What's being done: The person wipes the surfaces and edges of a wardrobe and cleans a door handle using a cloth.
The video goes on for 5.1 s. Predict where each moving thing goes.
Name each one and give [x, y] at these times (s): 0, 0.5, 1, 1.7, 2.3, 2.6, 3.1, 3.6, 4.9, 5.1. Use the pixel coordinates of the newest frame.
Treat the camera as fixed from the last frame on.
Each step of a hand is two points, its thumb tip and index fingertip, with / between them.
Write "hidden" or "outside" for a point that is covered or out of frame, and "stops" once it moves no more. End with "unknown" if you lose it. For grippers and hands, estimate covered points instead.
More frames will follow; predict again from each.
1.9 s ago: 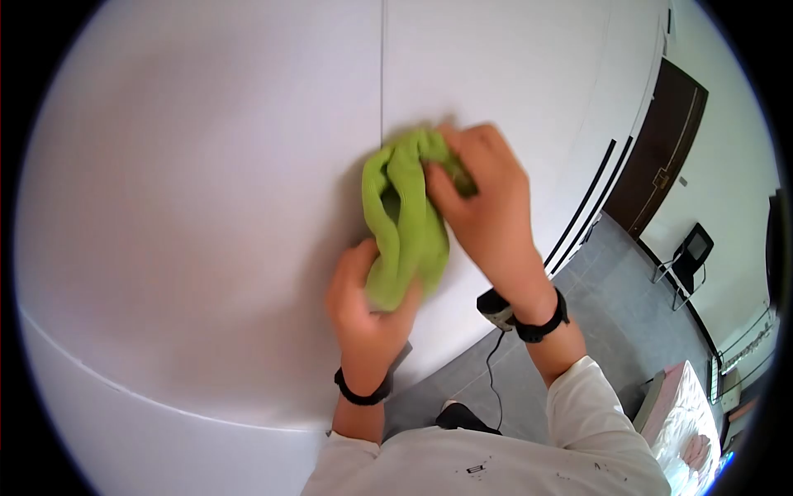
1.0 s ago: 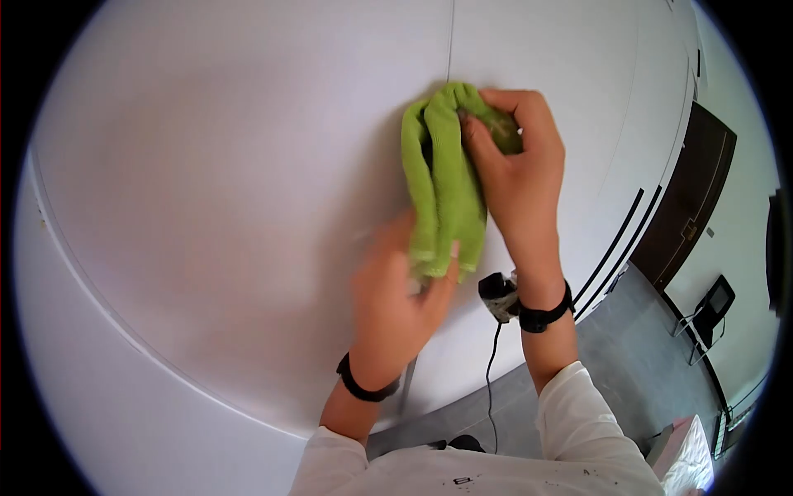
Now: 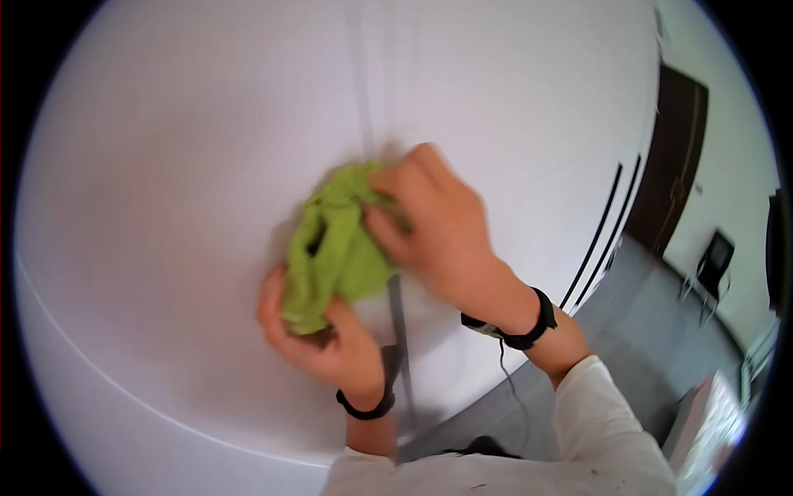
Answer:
green cloth: [337, 246] [476, 205] [567, 187] [609, 185] [631, 164] [635, 164] [646, 150] [643, 165] [631, 195] [628, 201]
white wardrobe door with black handle: [647, 130] [647, 130] [647, 130] [647, 130] [647, 130] [647, 130] [647, 130] [647, 130] [647, 130] [638, 143]
left hand: [342, 290]/[292, 275] [487, 235]/[463, 196] [570, 211]/[553, 193] [615, 201]/[605, 194] [643, 184]/[624, 172] [644, 182]/[632, 170] [651, 163]/[644, 156] [647, 180]/[641, 173] [629, 210]/[623, 203] [627, 215]/[620, 207]
right hand: [379, 207]/[387, 185] [479, 211]/[499, 197] [575, 166]/[583, 161] [610, 170]/[615, 170] [629, 146]/[633, 152] [634, 151]/[636, 159] [645, 139]/[646, 141] [644, 155]/[645, 155] [637, 184]/[633, 180] [633, 190]/[630, 188]

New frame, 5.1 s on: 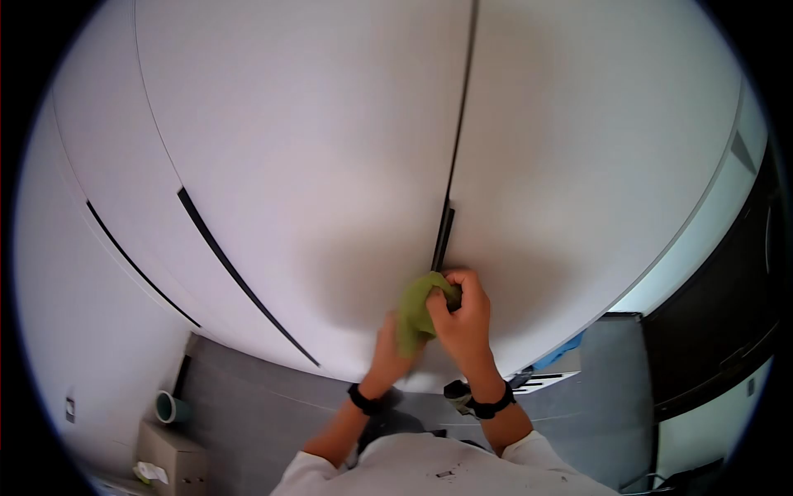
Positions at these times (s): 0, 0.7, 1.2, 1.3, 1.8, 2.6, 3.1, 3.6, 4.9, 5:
green cloth: [420, 308] [430, 322] [429, 333] [435, 330] [437, 325] [418, 332] [423, 322] [413, 314] [457, 333] [470, 333]
white wardrobe door with black handle: [582, 167] [513, 165] [542, 187] [557, 176] [561, 176] [568, 141] [622, 137] [508, 246] stops
left hand: [420, 334]/[406, 306] [419, 339]/[430, 313] [405, 342]/[418, 323] [410, 342]/[420, 325] [403, 342]/[430, 328] [420, 358]/[436, 326] [420, 353]/[432, 334] [409, 347]/[427, 322] [417, 321]/[439, 314] [426, 318]/[451, 312]
right hand: [432, 293]/[444, 282] [447, 302]/[466, 310] [454, 319]/[470, 333] [463, 316]/[480, 331] [463, 305]/[477, 317] [431, 301]/[437, 313] [447, 285]/[450, 297] [438, 280]/[440, 290] [488, 344]/[484, 319] [501, 339]/[501, 321]

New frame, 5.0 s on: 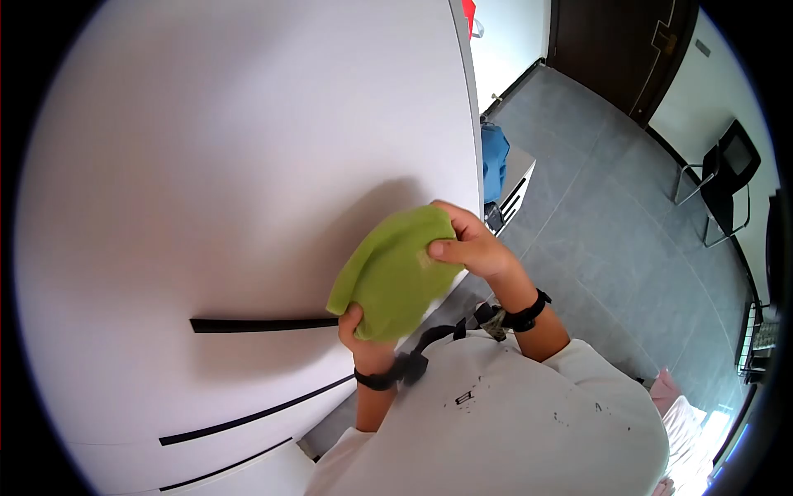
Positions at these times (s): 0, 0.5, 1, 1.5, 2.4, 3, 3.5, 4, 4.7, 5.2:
green cloth: [396, 273] [425, 253] [428, 259] [411, 288] [431, 300] [424, 312] [418, 322] [387, 308] [202, 325] [119, 337]
left hand: [343, 308]/[361, 269] [412, 301]/[392, 268] [404, 299]/[390, 271] [396, 312]/[366, 295] [398, 314]/[388, 319] [394, 325]/[369, 304] [379, 328]/[363, 330] [358, 344]/[326, 323] [199, 397]/[187, 374] [145, 393]/[122, 392]
right hand: [430, 249]/[411, 226] [439, 220]/[428, 199] [450, 227]/[433, 215] [450, 259]/[451, 244] [464, 286]/[469, 274] [452, 309]/[466, 286] [472, 299]/[474, 280] [428, 287]/[406, 258] [265, 245]/[224, 276] [156, 244]/[113, 268]

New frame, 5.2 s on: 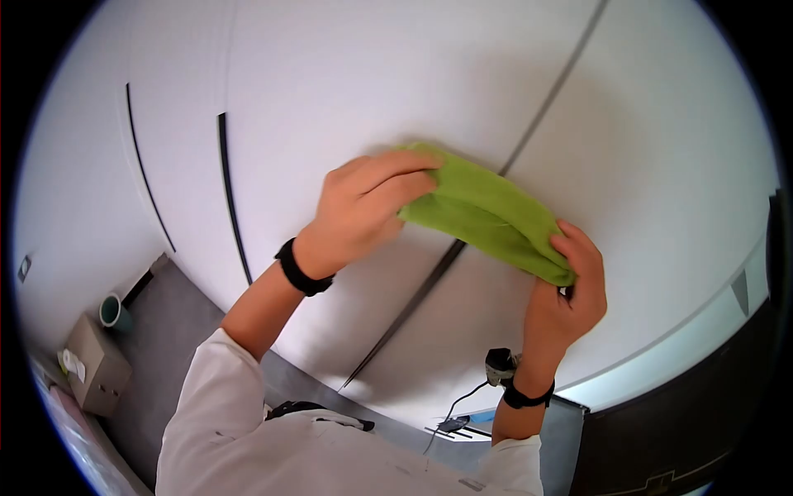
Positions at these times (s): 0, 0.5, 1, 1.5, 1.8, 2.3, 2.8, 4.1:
green cloth: [483, 211] [377, 165] [282, 100] [239, 65] [232, 75] [245, 85] [197, 88] [134, 84]
left hand: [389, 193]/[421, 184] [319, 192]/[311, 168] [224, 145]/[233, 112] [192, 115]/[212, 86] [195, 122]/[207, 100] [205, 102]/[203, 75] [169, 97]/[176, 65] [129, 90]/[126, 82]
right hand: [544, 262]/[548, 242] [443, 221]/[488, 195] [345, 167]/[326, 121] [269, 92]/[287, 68] [253, 74]/[268, 78] [278, 119]/[300, 106] [214, 124]/[231, 114] [131, 101]/[138, 89]

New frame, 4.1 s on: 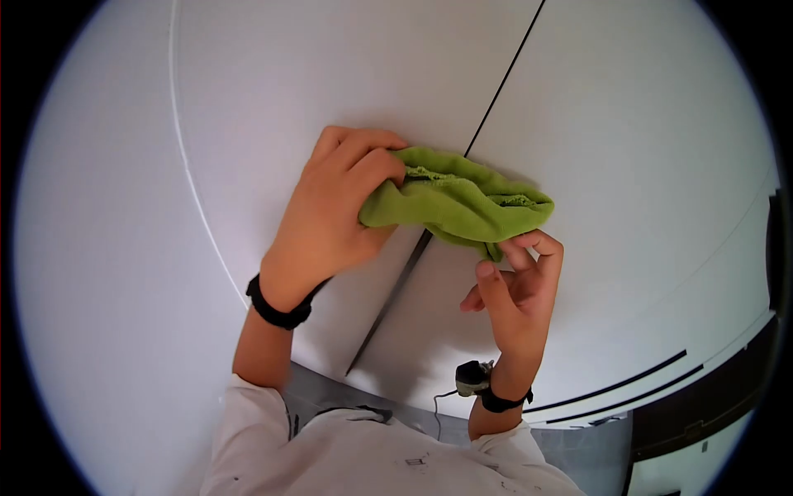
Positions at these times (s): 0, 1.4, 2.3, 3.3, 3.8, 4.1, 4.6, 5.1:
green cloth: [456, 201] [396, 220] [443, 184] [455, 193] [460, 215] [460, 211] [457, 213] [434, 222]
left hand: [390, 200]/[395, 179] [344, 255]/[357, 202] [403, 185]/[409, 150] [425, 199]/[425, 168] [424, 224]/[429, 189] [422, 224]/[428, 191] [418, 229]/[421, 199] [393, 241]/[397, 213]
right hand: [485, 268]/[515, 239] [441, 272]/[475, 237] [466, 193]/[484, 172] [458, 224]/[484, 202] [462, 245]/[490, 225] [460, 244]/[490, 223] [457, 249]/[485, 234] [440, 258]/[462, 245]

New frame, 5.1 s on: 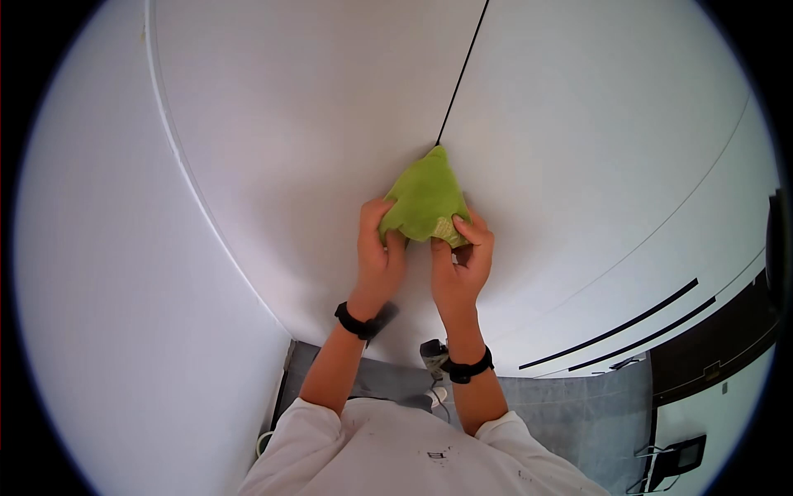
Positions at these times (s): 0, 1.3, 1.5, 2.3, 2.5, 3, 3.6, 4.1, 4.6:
green cloth: [425, 201] [396, 230] [404, 200] [382, 219] [370, 253] [386, 282] [377, 276] [387, 319] [393, 319]
left hand: [388, 225]/[387, 198] [372, 237]/[369, 233] [376, 200]/[379, 193] [360, 252]/[356, 235] [364, 273]/[358, 255] [369, 271]/[379, 251] [392, 280]/[385, 277] [383, 314]/[380, 305] [382, 312]/[372, 279]
right hand: [436, 235]/[455, 221] [414, 245]/[416, 225] [420, 218]/[425, 190] [393, 257]/[410, 243] [389, 278]/[401, 270] [414, 297]/[418, 291] [411, 314]/[409, 291] [400, 306]/[393, 291] [422, 302]/[403, 291]

